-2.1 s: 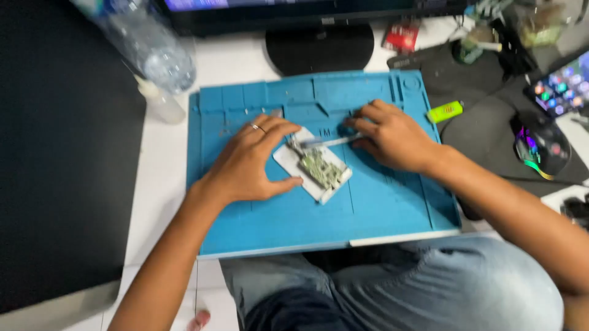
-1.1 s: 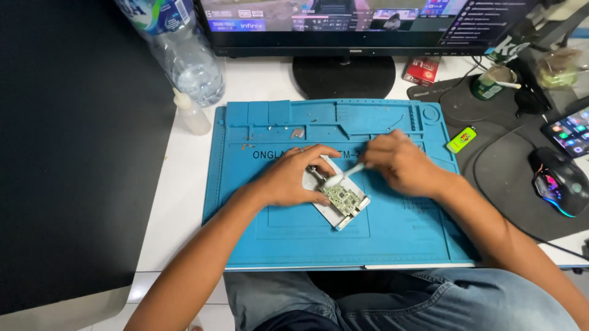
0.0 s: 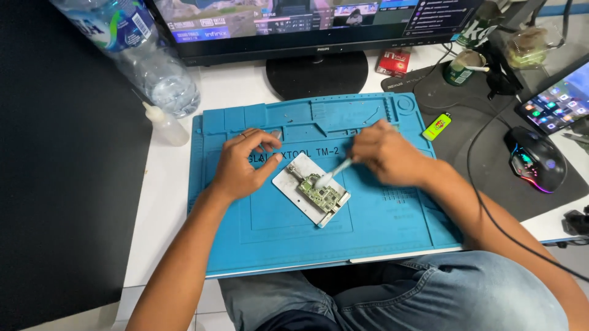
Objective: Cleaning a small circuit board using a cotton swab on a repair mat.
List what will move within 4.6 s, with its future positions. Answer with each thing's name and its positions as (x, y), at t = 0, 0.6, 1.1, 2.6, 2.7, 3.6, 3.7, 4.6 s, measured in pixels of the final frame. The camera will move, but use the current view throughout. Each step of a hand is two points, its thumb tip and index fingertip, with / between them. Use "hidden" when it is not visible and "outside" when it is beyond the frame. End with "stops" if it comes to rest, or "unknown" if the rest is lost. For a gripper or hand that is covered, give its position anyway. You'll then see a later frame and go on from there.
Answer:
light blue toothbrush: (346, 164) (349, 165) (345, 186) (351, 169) (348, 181) (349, 165) (345, 177) (347, 168)
right hand: (354, 159)/(357, 167) (355, 157)/(360, 163) (347, 180)/(350, 186) (355, 163)/(355, 164) (347, 176)/(353, 178) (352, 161)/(365, 166) (346, 170)/(360, 176) (349, 164)/(366, 163)

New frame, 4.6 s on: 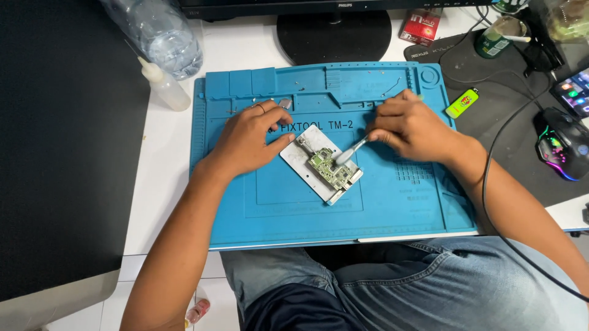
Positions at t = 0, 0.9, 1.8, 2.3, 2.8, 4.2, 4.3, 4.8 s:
light blue toothbrush: (362, 143) (354, 159) (356, 167) (361, 152) (374, 117) (349, 152) (351, 145) (373, 106)
left hand: (286, 138)/(289, 127) (288, 137)/(289, 126) (288, 136)/(289, 125) (288, 136)/(289, 125) (287, 131)/(291, 120) (280, 118)/(283, 107) (281, 119)/(282, 108) (286, 153)/(294, 141)
right hand: (365, 138)/(383, 139) (351, 158)/(369, 155) (354, 163)/(374, 163) (358, 149)/(377, 153) (377, 113)/(374, 124) (363, 144)/(360, 149) (364, 140)/(361, 142) (384, 112)/(365, 111)

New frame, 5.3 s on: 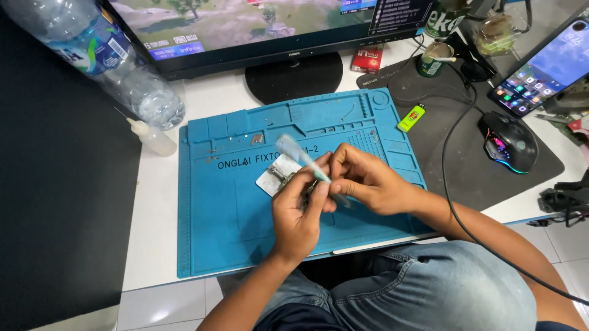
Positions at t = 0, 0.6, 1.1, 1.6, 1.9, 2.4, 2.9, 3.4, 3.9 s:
light blue toothbrush: (315, 169) (255, 192) (269, 198) (275, 204) (273, 203) (283, 211) (284, 215) (287, 219) (277, 216)
white cigarette: (443, 59) (443, 59) (443, 59) (443, 59) (447, 61) (449, 49) (454, 51) stops
left hand: (325, 182)/(335, 176) (243, 214)/(244, 191) (245, 224)/(258, 200) (254, 226)/(266, 203) (254, 229)/(263, 206) (258, 237)/(271, 212) (265, 239)/(272, 216) (264, 243)/(274, 219) (260, 241)/(266, 215)
right hand: (327, 187)/(329, 180) (464, 217)/(428, 210) (565, 219)/(524, 210) (484, 68)/(489, 59) (445, 65)/(451, 55) (464, 59)/(464, 58) (470, 65)/(469, 63) (466, 70)/(467, 69) (472, 68)/(475, 60)

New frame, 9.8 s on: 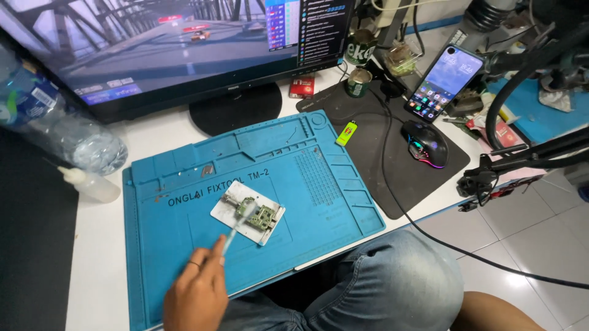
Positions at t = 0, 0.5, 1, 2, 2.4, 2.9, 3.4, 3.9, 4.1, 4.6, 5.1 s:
light blue toothbrush: (231, 235) (228, 232) (237, 234) (230, 234) (233, 237) (231, 237) (227, 235) (219, 230) (230, 235) (212, 239) (226, 226)
white cigarette: hidden hidden hidden (359, 54) (356, 58) (364, 75) (367, 81) stops
left hand: (221, 263)/(225, 238) (217, 260)/(222, 238) (221, 264)/(224, 239) (215, 263)/(219, 239) (218, 266)/(221, 239) (218, 267)/(222, 241) (218, 264)/(220, 238) (209, 262)/(211, 237) (220, 264)/(222, 238) (203, 274)/(202, 248) (222, 257)/(222, 231)

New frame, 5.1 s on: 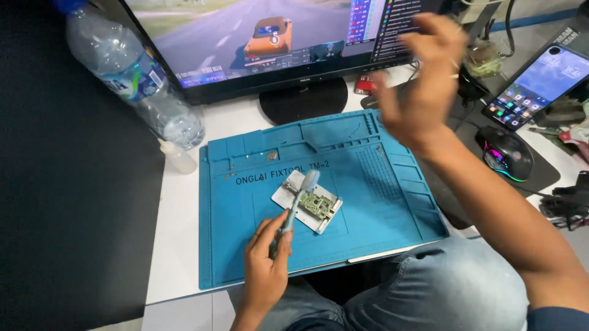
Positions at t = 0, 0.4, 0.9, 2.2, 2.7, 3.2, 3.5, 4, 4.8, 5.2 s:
light blue toothbrush: (294, 208) (304, 193) (330, 166) (327, 174) (323, 184) (321, 186) (322, 187) (329, 172) (321, 189) (325, 178)
left hand: (288, 235)/(289, 212) (302, 209)/(308, 196) (290, 179)/(289, 161) (307, 215)/(312, 173) (305, 214)/(312, 174) (304, 215)/(311, 175) stops
right hand: (384, 73)/(401, 42) (319, 185)/(290, 172) (325, 171)/(317, 160) (325, 173)/(336, 172) (321, 180)/(333, 178) (320, 181)/(333, 178) (320, 182)/(334, 180) (326, 170)/(337, 172) (321, 179)/(333, 182) (326, 174)/(336, 174)

